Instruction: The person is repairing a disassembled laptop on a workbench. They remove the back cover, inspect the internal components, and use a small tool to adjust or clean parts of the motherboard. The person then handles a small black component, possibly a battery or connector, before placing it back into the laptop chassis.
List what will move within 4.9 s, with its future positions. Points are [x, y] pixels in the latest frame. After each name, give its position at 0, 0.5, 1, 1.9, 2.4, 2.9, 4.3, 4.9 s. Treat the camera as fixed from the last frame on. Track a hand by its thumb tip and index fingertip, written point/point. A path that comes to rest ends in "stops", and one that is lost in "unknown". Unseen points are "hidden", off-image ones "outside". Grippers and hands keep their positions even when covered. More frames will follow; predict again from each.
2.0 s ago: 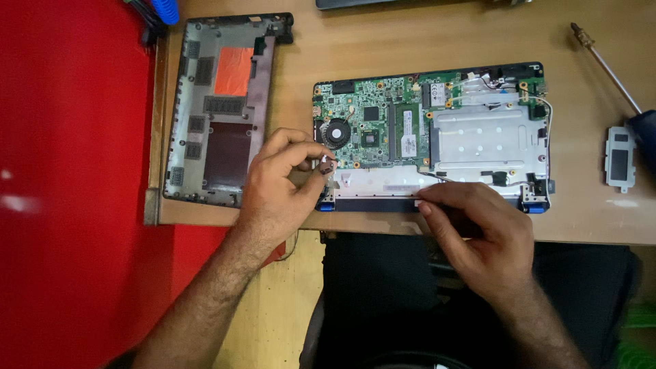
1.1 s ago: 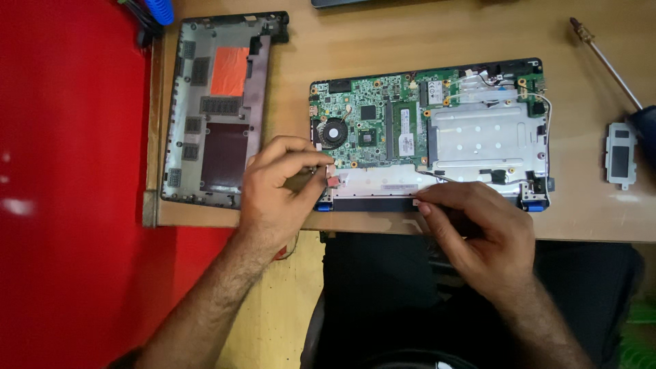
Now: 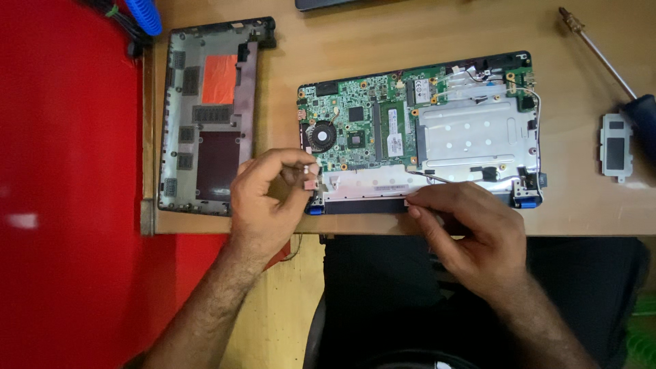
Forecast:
small power jack connector with short cable: [310, 180] [339, 259] [330, 284] [335, 274] [333, 221] [300, 169] [309, 151] [302, 151]
left hand: [307, 177]/[313, 162] [352, 248]/[358, 238] [359, 283]/[361, 278] [359, 271]/[358, 271] [328, 231]/[330, 224] [313, 172]/[319, 168] [320, 174]/[319, 171] [319, 169]/[320, 169]
right hand: [411, 217]/[410, 199] [392, 261]/[389, 237] [379, 289]/[370, 276] [377, 285]/[368, 274] [377, 273]/[379, 244] [396, 231]/[398, 212] [404, 230]/[401, 214] [402, 230]/[401, 215]

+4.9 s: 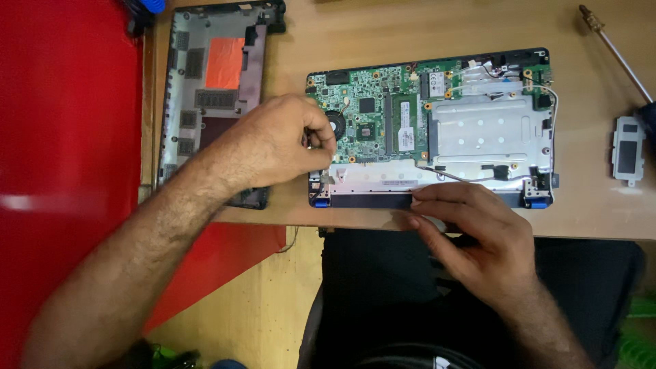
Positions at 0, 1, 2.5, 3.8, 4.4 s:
left hand: [327, 159]/[328, 159] [309, 172]/[327, 171] [327, 158]/[331, 162] [316, 157]/[321, 157] [318, 158]/[314, 172]

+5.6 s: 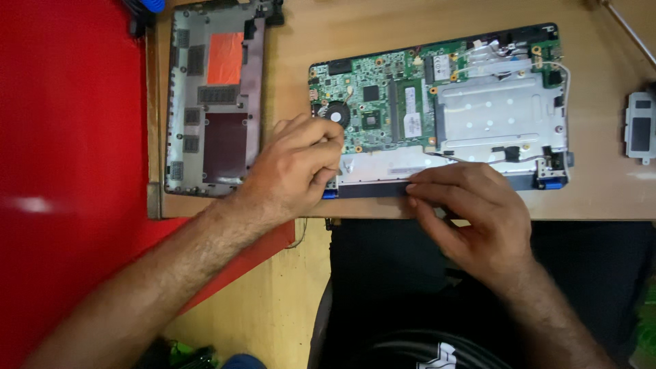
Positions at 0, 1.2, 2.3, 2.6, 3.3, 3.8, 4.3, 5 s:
small power jack connector with short cable: hidden [340, 227] [350, 219] hidden hidden hidden hidden [320, 161]
left hand: [314, 165]/[321, 175] [329, 232]/[324, 224] [331, 217]/[337, 213] [341, 219]/[341, 219] [344, 239]/[357, 232] [351, 235]/[360, 225] [328, 158]/[329, 153] [335, 158]/[333, 151]
right hand: [411, 201]/[409, 192] [357, 240]/[354, 226] [359, 235]/[354, 218] [360, 237]/[350, 215] [373, 249]/[367, 230] [375, 248]/[368, 226] [398, 216]/[395, 181] [402, 208]/[397, 179]

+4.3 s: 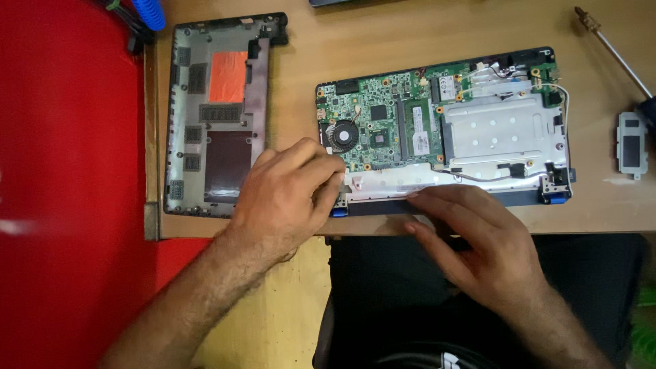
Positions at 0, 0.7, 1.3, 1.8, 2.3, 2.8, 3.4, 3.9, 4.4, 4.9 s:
left hand: [338, 177]/[339, 172] [344, 176]/[342, 169] [341, 176]/[338, 171] [343, 175]/[339, 171] [346, 180]/[342, 172] [344, 178]/[343, 171] [346, 176]/[343, 169] [341, 170]/[344, 171] [340, 172]/[346, 170] [351, 171]/[358, 167]
right hand: [412, 234]/[409, 200] [416, 226]/[410, 198] [417, 231]/[413, 201] [420, 231]/[416, 201] [425, 230]/[422, 205] [423, 230]/[420, 202] [424, 227]/[421, 203] [422, 226]/[419, 201] [418, 226]/[415, 199] [409, 222]/[405, 194]

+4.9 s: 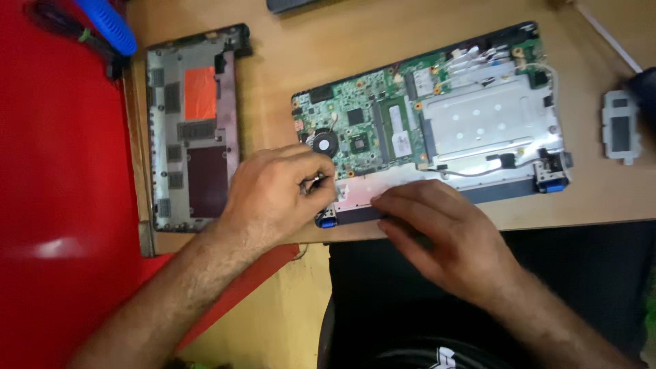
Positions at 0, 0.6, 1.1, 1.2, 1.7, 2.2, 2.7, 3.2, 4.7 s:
small power jack connector with short cable: [313, 182] [316, 179] [308, 178] [307, 178] [313, 174] [317, 177] [306, 185] [318, 200] [296, 164]
left hand: [325, 180]/[331, 176] [329, 182]/[334, 179] [327, 187]/[328, 167] [325, 185]/[329, 169] [326, 176]/[331, 171] [327, 177]/[331, 174] [325, 196]/[318, 176] [330, 205]/[319, 186] [296, 170]/[303, 158]
right hand: [382, 230]/[374, 202] [363, 214]/[357, 183] [365, 210]/[358, 179] [363, 210]/[357, 179] [360, 209]/[351, 180] [359, 208]/[347, 180] [350, 210]/[335, 177] [339, 188]/[327, 172] [398, 227]/[373, 198]

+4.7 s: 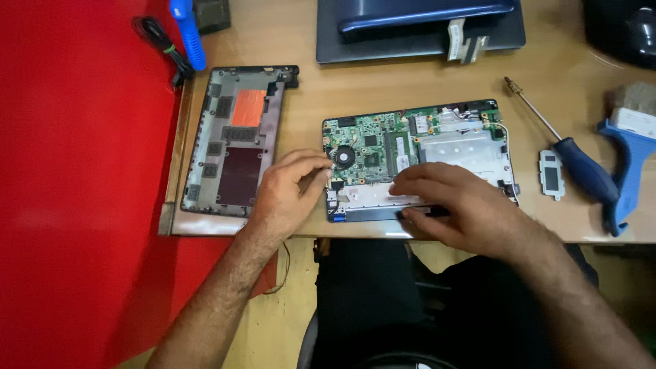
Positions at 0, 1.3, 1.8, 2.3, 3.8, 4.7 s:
left hand: [325, 172]/[332, 164] [321, 177]/[330, 171] [321, 179]/[327, 162] [329, 207]/[325, 191] [363, 255]/[345, 226] [364, 253]/[346, 226]
right hand: [405, 216]/[388, 193] [407, 212]/[397, 204] [412, 210]/[403, 204] [468, 228]/[467, 223] [469, 199]/[500, 150] [500, 215]/[528, 179]

